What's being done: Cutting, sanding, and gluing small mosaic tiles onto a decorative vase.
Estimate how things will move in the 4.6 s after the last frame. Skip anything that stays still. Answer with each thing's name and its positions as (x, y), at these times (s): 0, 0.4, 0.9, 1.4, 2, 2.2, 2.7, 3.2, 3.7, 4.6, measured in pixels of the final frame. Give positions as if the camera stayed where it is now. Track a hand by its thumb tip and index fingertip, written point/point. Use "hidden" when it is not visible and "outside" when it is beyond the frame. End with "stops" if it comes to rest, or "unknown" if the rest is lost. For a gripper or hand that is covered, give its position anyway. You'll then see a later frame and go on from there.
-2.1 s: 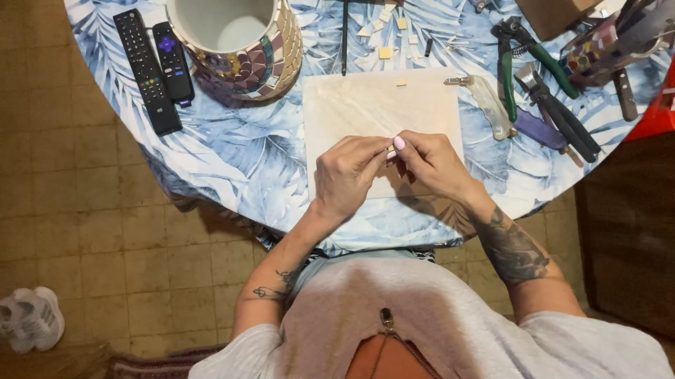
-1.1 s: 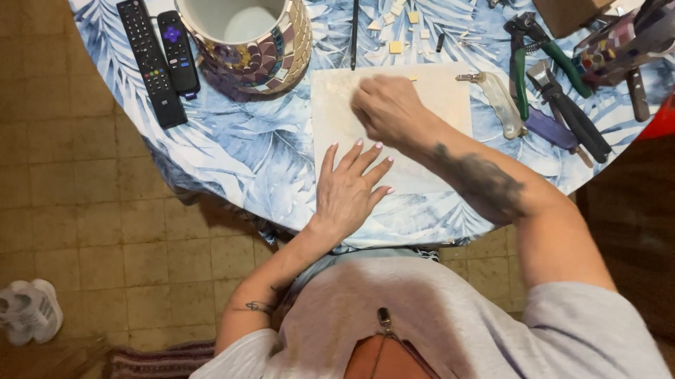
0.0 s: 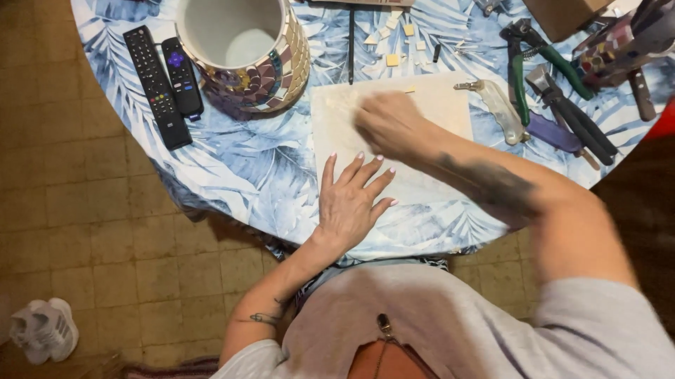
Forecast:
small yellow mosaic tile: hidden hidden hidden hidden (403, 158) (404, 158) (403, 163) (402, 168) stops
left hand: (394, 199)/(392, 172) (394, 198)/(394, 171) (394, 199)/(391, 172) (395, 201)/(392, 173) (398, 170)/(404, 146) (400, 170)/(405, 147) (389, 206)/(393, 182) (388, 207)/(393, 183) (396, 189)/(408, 155) (400, 177)/(401, 161)
right hand: (357, 127)/(366, 126) (419, 170)/(429, 169) (432, 176)/(441, 178) (434, 176)/(440, 173) (407, 150)/(408, 171) (409, 150)/(409, 170) (419, 173)/(429, 173) (434, 185)/(441, 179) (403, 168)/(411, 188) (399, 164)/(411, 185)

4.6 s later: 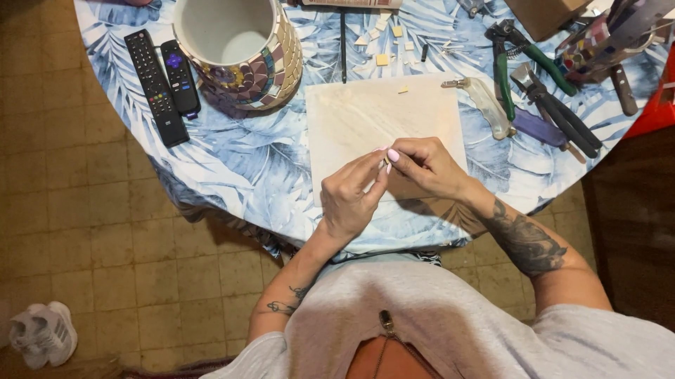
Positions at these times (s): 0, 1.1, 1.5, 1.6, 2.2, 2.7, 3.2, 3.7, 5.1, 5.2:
small yellow mosaic tile: (386, 161) hidden hidden hidden hidden hidden (414, 161) (410, 162) hidden hidden
left hand: (387, 166)/(387, 150) (385, 197)/(385, 170) (385, 196)/(385, 171) (385, 196)/(385, 170) (386, 197)/(385, 171) (386, 197)/(385, 171) (399, 176)/(405, 152) (404, 172)/(412, 152) (381, 197)/(389, 178) (380, 197)/(389, 178)
right hand: (385, 154)/(398, 174) (427, 175)/(432, 170) (364, 141)/(371, 138) (408, 163)/(413, 161) (423, 172)/(431, 170) (405, 163)/(411, 159) (419, 159)/(426, 171) (415, 156)/(419, 170) (344, 134)/(353, 134) (403, 163)/(413, 163)

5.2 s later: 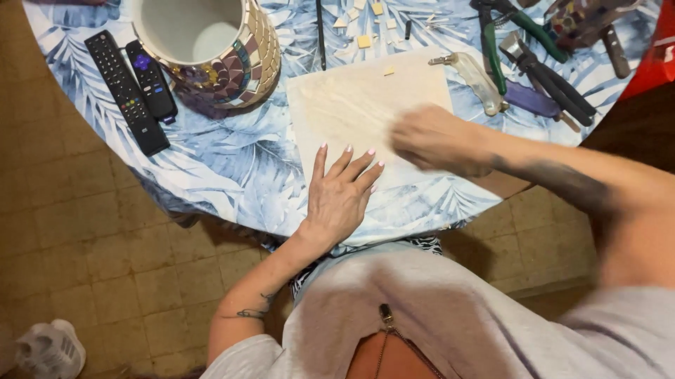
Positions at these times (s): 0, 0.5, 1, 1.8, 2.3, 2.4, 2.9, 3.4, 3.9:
left hand: (375, 187)/(383, 166) (390, 171)/(398, 145) (388, 161)/(387, 150) (387, 161)/(388, 147) (387, 190)/(380, 162) (385, 192)/(380, 163) (391, 201)/(378, 163) (395, 207)/(379, 164) (396, 208)/(379, 162)
right hand: (396, 150)/(406, 149) (405, 158)/(412, 170) (398, 140)/(404, 161) (389, 148)/(398, 165) (398, 159)/(406, 155) (401, 157)/(407, 158) (379, 145)/(386, 140) (334, 100)/(343, 102) (330, 91)/(339, 98)

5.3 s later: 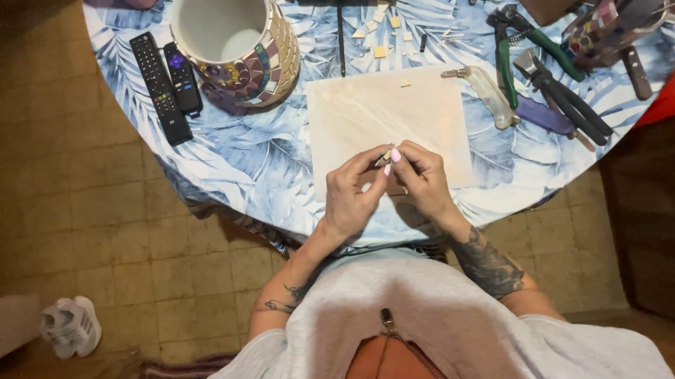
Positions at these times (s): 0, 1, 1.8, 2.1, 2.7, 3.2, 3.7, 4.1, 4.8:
small yellow mosaic tile: (387, 157) (389, 160) (385, 168) (381, 165) (385, 167) (369, 159) (376, 145) (382, 137) (395, 140)
white glue bottle: hidden hidden hidden outside outside (401, 25) (529, 74) (547, 43) (552, 38)
left hand: (385, 168)/(390, 147) (390, 169)/(396, 150) (385, 174)/(385, 165) (385, 171)/(385, 165) (384, 171)/(386, 165) (368, 165)/(365, 158) (372, 149)/(373, 146) (382, 141)/(379, 140) (396, 144)/(391, 144)
right hand: (393, 150)/(392, 176) (392, 149)/(393, 181) (392, 165)/(390, 160) (391, 159)/(380, 151) (355, 8)/(359, 5) outside/(361, 9) (496, 61)/(461, 18) (469, 105)/(500, 19) (455, 100)/(484, 43)

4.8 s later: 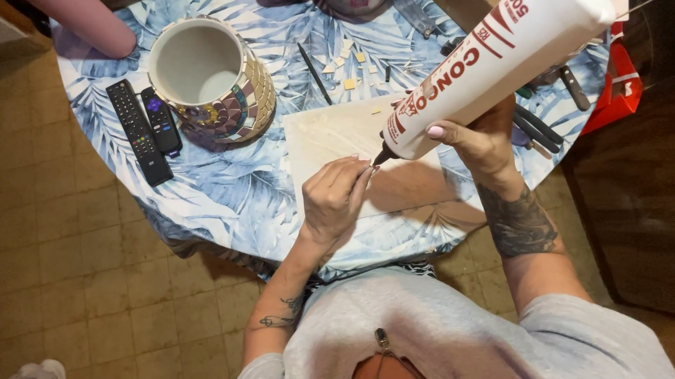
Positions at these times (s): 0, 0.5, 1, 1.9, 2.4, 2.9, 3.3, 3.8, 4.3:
small yellow mosaic tile: (372, 163) (374, 163) (373, 164) (369, 165) (353, 164) (355, 166) (378, 156) (394, 151) (411, 184)
white glue bottle: (494, 68) (495, 68) (497, 71) (426, 62) (382, 81) stops
mosaic vase: (212, 81) (212, 81) (212, 81) (212, 81) (212, 81) (212, 81) (212, 81) (206, 70) (333, 127)
left hand: (373, 167)/(369, 167) (375, 166)/(370, 166) (374, 167)/(369, 167) (367, 170)/(365, 167) (349, 161)/(349, 170) (355, 167)/(355, 175) (253, 101)/(232, 76) (230, 34)/(210, 69) (339, 47)/(314, 100)
right hand: (422, 124)/(440, 73) (420, 126)/(439, 80) (419, 127)/(440, 77) (402, 83)/(418, 46) (369, 138)/(370, 132) (358, 168)/(363, 168) (377, 151)/(377, 148) (395, 148)/(393, 143) (411, 184)/(416, 179)

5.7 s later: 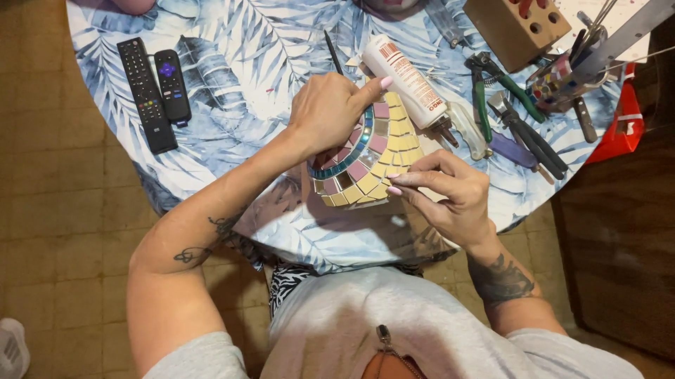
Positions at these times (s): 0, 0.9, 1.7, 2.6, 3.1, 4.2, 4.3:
small yellow mosaic tile: (387, 182) (389, 186) (397, 188) (393, 189) (393, 189) (398, 191) (398, 191)
left hand: (383, 80)/(348, 129) (389, 79)/(339, 117) (391, 81)/(340, 121) stops
right hand: (391, 184)/(394, 180) (407, 233)/(391, 183) (403, 192)/(400, 185) (398, 188)/(392, 188) (398, 188)/(394, 187) (403, 196)/(396, 186) (402, 195)/(396, 187)

